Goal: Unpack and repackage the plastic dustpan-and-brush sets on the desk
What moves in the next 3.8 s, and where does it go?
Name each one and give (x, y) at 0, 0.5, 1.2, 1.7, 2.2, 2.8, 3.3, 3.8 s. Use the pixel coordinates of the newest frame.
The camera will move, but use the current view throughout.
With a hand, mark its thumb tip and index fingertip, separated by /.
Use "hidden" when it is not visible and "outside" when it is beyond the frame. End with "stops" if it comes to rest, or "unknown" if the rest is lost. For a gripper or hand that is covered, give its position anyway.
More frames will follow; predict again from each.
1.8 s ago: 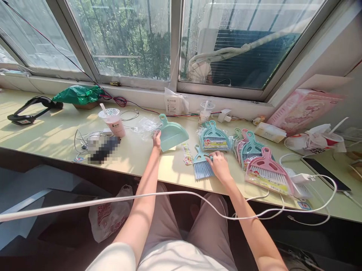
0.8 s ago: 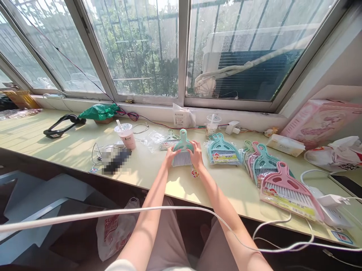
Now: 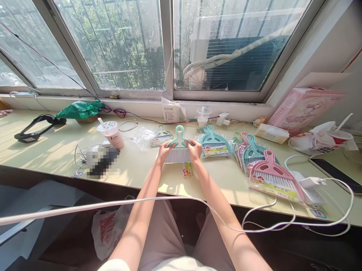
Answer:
mint green dustpan: (179, 147) (165, 135) (179, 140) (173, 137) (179, 140) (177, 145) (177, 148) (177, 142)
mint green hand brush: (179, 146) (164, 136) (178, 140) (173, 137) (179, 139) (176, 143) (176, 147) (176, 140)
yellow printed label card: (187, 170) (187, 170) (181, 151) (178, 147) (182, 147) (180, 149) (182, 153) (181, 149)
clear plastic bag: (142, 137) (142, 137) (142, 137) (142, 137) (142, 137) (147, 141) (148, 140) (157, 139)
left hand: (178, 144)/(177, 144) (159, 137)/(159, 137) (173, 141)/(173, 140) (173, 143)/(171, 138) (160, 136)/(158, 134) (161, 145)/(157, 144) (153, 143)/(156, 142) (166, 142)/(162, 138)
right hand: (186, 141)/(185, 141) (182, 146)/(183, 146) (189, 141)/(189, 143) (188, 141)/(193, 139) (182, 143)/(186, 144) (182, 147)/(185, 146) stops

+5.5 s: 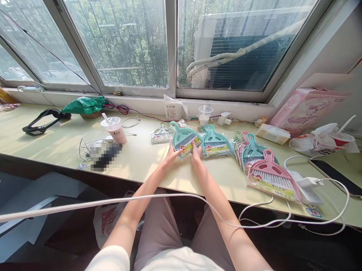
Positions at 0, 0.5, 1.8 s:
mint green dustpan: (184, 139) (179, 136) (168, 138)
mint green hand brush: (184, 137) (178, 135) (168, 137)
yellow printed label card: (189, 147) (184, 142) (170, 142)
clear plastic bag: (183, 135) (180, 133) (169, 138)
left hand: (185, 150)/(177, 137) (181, 148)/(173, 135) (164, 147)/(164, 142)
right hand: (192, 140)/(192, 142) (188, 139)/(187, 138) (182, 146)/(181, 144)

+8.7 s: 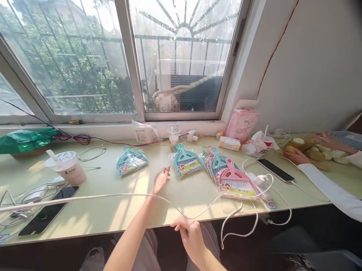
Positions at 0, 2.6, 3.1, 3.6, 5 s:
mint green dustpan: (186, 162) (157, 161) (153, 164) (153, 167) (157, 172)
mint green hand brush: (186, 160) (157, 162) (154, 165) (154, 168) (158, 171)
clear plastic bag: (187, 163) (159, 159) (155, 160) (154, 162) (158, 166)
left hand: (168, 167)/(169, 172) (144, 161)/(153, 159) (134, 158)/(139, 155) (133, 158)/(136, 153) (119, 160)/(137, 155)
right hand: (180, 224)/(169, 230) (164, 165)/(166, 168) (163, 167)/(165, 168) (163, 169)/(159, 168) (167, 167)/(166, 166)

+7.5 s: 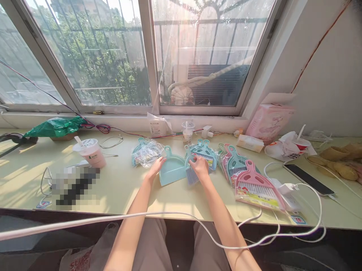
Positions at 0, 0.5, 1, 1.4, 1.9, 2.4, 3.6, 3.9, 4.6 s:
mint green dustpan: (172, 169) (180, 166) (178, 166) (177, 166) (156, 149) (166, 155) (179, 159) (176, 158) (182, 157)
mint green hand brush: (193, 169) (179, 165) (178, 166) (177, 165) (157, 150) (166, 155) (177, 157) (174, 155) (181, 155)
yellow printed label card: hidden hidden hidden hidden (168, 179) (175, 180) (182, 167) (180, 163) (187, 159)
left hand: (168, 158)/(168, 159) (178, 160)/(178, 155) (175, 160)/(174, 157) (173, 161)/(173, 156) (152, 153)/(153, 152) (163, 157)/(160, 156) (179, 166)/(177, 158) (177, 165)/(174, 155) (159, 157)/(157, 154)
right hand: (190, 161)/(191, 162) (182, 158)/(183, 159) (182, 158)/(182, 160) (182, 158)/(182, 158) (176, 176)/(171, 173) (178, 177)/(172, 163) (187, 157)/(188, 158) (186, 158)/(195, 151) (187, 158)/(191, 158)

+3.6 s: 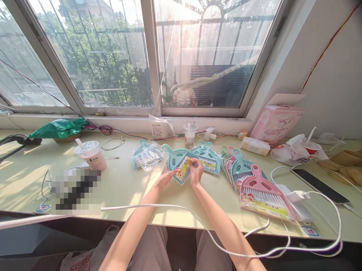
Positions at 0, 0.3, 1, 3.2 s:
yellow printed label card: (184, 171) (182, 166) (189, 162) (189, 164)
left hand: (181, 169)/(179, 160) (179, 168)/(176, 158) (160, 160)/(159, 157) (161, 155)/(164, 152)
right hand: (189, 160)/(190, 161) (188, 161)/(198, 154) (189, 161)/(193, 161) (191, 162)/(194, 159)

